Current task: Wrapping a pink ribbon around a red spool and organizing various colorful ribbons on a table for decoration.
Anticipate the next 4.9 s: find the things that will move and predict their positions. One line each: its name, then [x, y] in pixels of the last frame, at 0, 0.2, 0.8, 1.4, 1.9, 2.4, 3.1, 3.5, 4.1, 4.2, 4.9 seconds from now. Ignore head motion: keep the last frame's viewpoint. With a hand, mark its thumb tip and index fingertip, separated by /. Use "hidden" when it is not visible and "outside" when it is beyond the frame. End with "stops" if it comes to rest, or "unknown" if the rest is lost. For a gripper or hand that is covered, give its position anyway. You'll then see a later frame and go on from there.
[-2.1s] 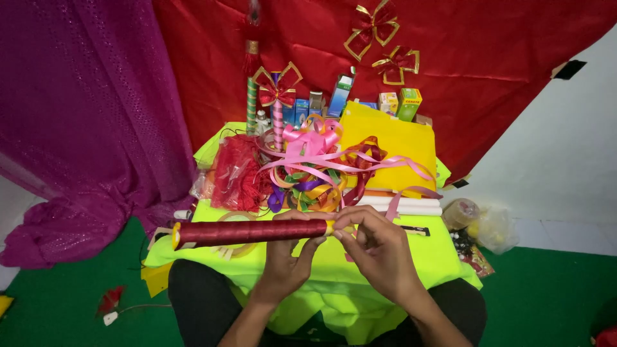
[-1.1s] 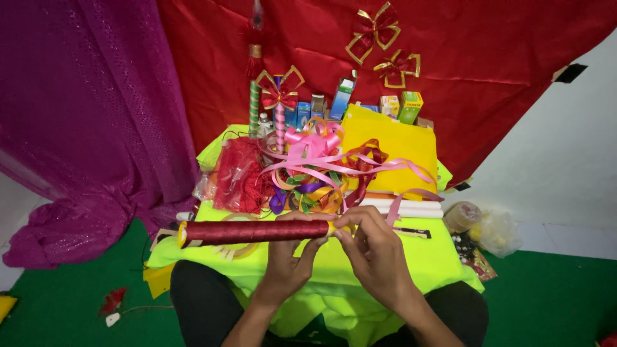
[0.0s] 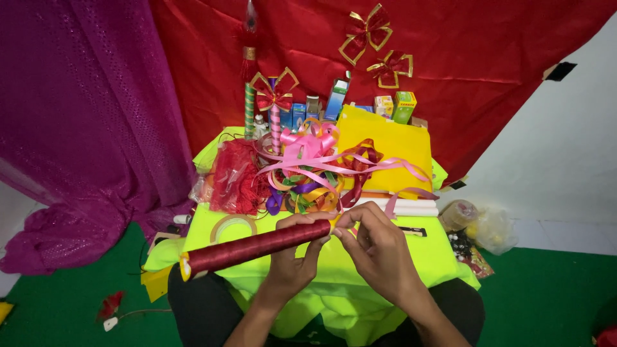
dark red ribbon-wrapped tube with yellow end: [264, 245] [264, 246] [261, 230] [273, 200] [264, 225] [266, 217] [266, 214] [265, 210] [280, 201] [282, 202] [280, 206]
pink satin ribbon strip: [341, 216] [340, 216] [340, 215] [338, 214] [341, 217] [342, 220] [342, 221] [351, 227] [358, 238] [354, 234] [346, 233]
left hand: [328, 237]/[316, 218] [328, 236]/[312, 218] [327, 235]/[326, 221] [328, 238]/[318, 214] [326, 243]/[330, 233] [326, 242]/[327, 229] [326, 242]/[322, 225] [326, 242]/[320, 222] [328, 245]/[317, 218] [327, 245]/[316, 216] [330, 248]/[322, 224]
right hand: [336, 233]/[341, 229] [337, 232]/[338, 233] [337, 233]/[338, 220] [336, 234]/[337, 237] [338, 243]/[336, 230] [345, 233]/[345, 228] [338, 245]/[340, 241] [369, 241]/[358, 224] [392, 254]/[380, 233] [376, 248]/[369, 233] [353, 234]/[346, 224]

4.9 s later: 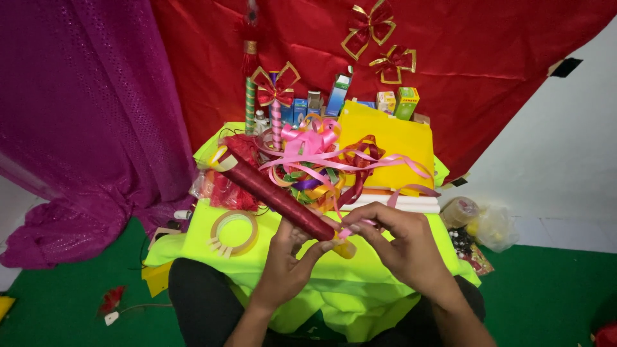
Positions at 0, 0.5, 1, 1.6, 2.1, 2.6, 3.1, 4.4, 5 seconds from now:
right hand: [355, 231]/[348, 222] [352, 230]/[347, 222] [348, 236]/[340, 223] [349, 236]/[342, 218] [356, 224]/[346, 212] [344, 225]/[334, 214] stops

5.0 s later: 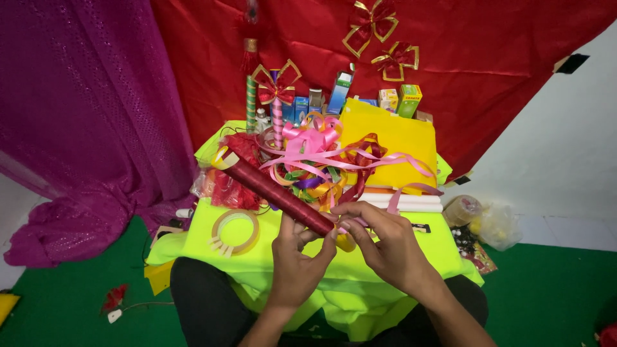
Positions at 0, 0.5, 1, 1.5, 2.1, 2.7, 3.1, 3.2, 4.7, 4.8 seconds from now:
dark red ribbon-wrapped tube with yellow end: [283, 200] [280, 203] [279, 206] [279, 210] [281, 209] [284, 216] [268, 216] [273, 215] [288, 224] [289, 225]
pink satin ribbon strip: [351, 224] [351, 223] [355, 230] [353, 231] [348, 232] [349, 234] [339, 210] [327, 202] [333, 205] [334, 205]
left hand: [337, 236]/[321, 208] [337, 240]/[316, 207] [330, 251]/[313, 213] [335, 252]/[315, 216] [331, 258]/[315, 218] [334, 259]/[319, 225] [326, 247]/[307, 221] [328, 249]/[313, 224] [337, 245]/[322, 227] [338, 246]/[326, 228]
right hand: [347, 226]/[337, 209] [342, 229]/[333, 211] [343, 240]/[327, 222] [341, 242]/[339, 235] [334, 251]/[335, 238] [338, 247]/[339, 248] [354, 262]/[362, 242] [334, 266]/[331, 243] [337, 243]/[344, 231] [335, 245]/[343, 230]

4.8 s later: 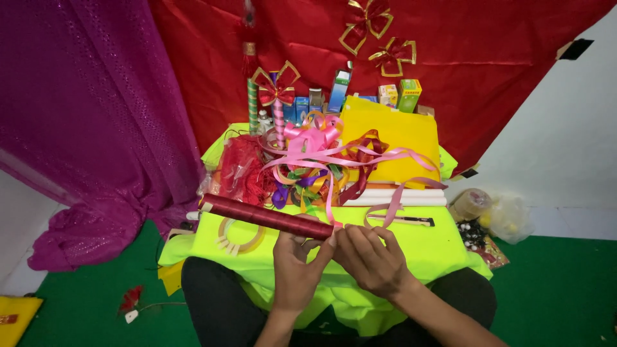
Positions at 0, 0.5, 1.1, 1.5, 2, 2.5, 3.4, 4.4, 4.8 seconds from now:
dark red ribbon-wrapped tube with yellow end: [286, 223] [279, 228] [277, 231] [277, 235] [278, 238] [282, 239] [289, 221] [291, 235] [289, 241]
pink satin ribbon strip: [330, 202] [330, 209] [332, 210] [327, 211] [330, 211] [326, 212] [331, 243] [341, 247] [342, 244]
left hand: [334, 242]/[322, 226] [332, 245]/[320, 224] [331, 252]/[314, 226] [325, 249]/[309, 230] [325, 254]/[310, 233] [329, 253]/[314, 233] [325, 237]/[316, 222] [331, 236]/[301, 226] [332, 242]/[299, 230]
right hand: [333, 242]/[339, 227] [339, 242]/[339, 236] [341, 247]/[336, 243] [338, 251]/[337, 241] [334, 254]/[330, 233] [327, 246]/[326, 232] [330, 261]/[330, 251] [346, 253]/[334, 256] [348, 255]/[338, 257]

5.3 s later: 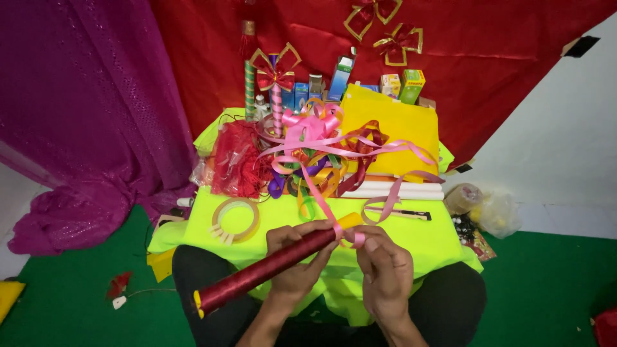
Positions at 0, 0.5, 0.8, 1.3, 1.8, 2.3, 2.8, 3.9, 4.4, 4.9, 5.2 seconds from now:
dark red ribbon-wrapped tube with yellow end: [282, 260] [266, 241] [263, 229] [276, 220] [275, 212] [281, 214] [288, 220] [280, 208] [277, 212] [278, 216] [278, 218]
pink satin ribbon strip: [351, 236] [356, 215] [367, 191] [367, 175] [363, 217] [330, 232] [335, 235] [329, 233] [334, 236] [340, 246] [340, 241]
left hand: [335, 246]/[297, 237] [323, 249]/[289, 229] [322, 250]/[286, 225] [319, 250]/[291, 215] [316, 233]/[287, 214] [324, 233]/[298, 217] [324, 239]/[302, 225] [315, 223]/[302, 207] [317, 219]/[294, 205] [321, 222]/[294, 204] [323, 225]/[297, 211]
right hand: [372, 246]/[353, 234] [379, 225]/[355, 205] [384, 207]/[367, 184] [379, 191]/[372, 172] [385, 210]/[380, 185] [332, 235]/[333, 222] [340, 219]/[338, 223] [328, 245]/[328, 235] [334, 242]/[327, 244] [346, 239]/[335, 252] [346, 234]/[339, 229]

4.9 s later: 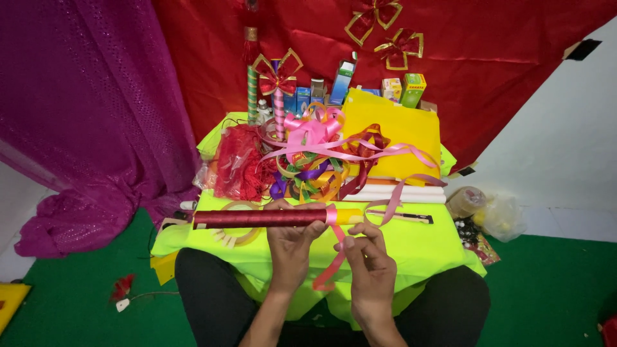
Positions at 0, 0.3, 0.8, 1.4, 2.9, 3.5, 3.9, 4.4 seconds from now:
dark red ribbon-wrapped tube with yellow end: [279, 218] [279, 220] [276, 220] [277, 227] [261, 207] [262, 201] [269, 207] [270, 215]
pink satin ribbon strip: [340, 249] [340, 243] [343, 220] [339, 215] [320, 243] [327, 261] [342, 247] [360, 193]
left hand: [322, 225]/[295, 206] [323, 227]/[298, 214] [322, 230]/[301, 217] [319, 240]/[296, 222] [299, 212]/[279, 191] [298, 205]/[276, 186] [306, 211]/[287, 198] [306, 229]/[285, 201]
right hand: [346, 241]/[335, 255] [346, 236]/[339, 232] [359, 226]/[343, 217] [344, 211]/[344, 206] [320, 260]/[317, 263] [324, 279]/[324, 287] [348, 253]/[343, 251] [369, 206]/[355, 187]

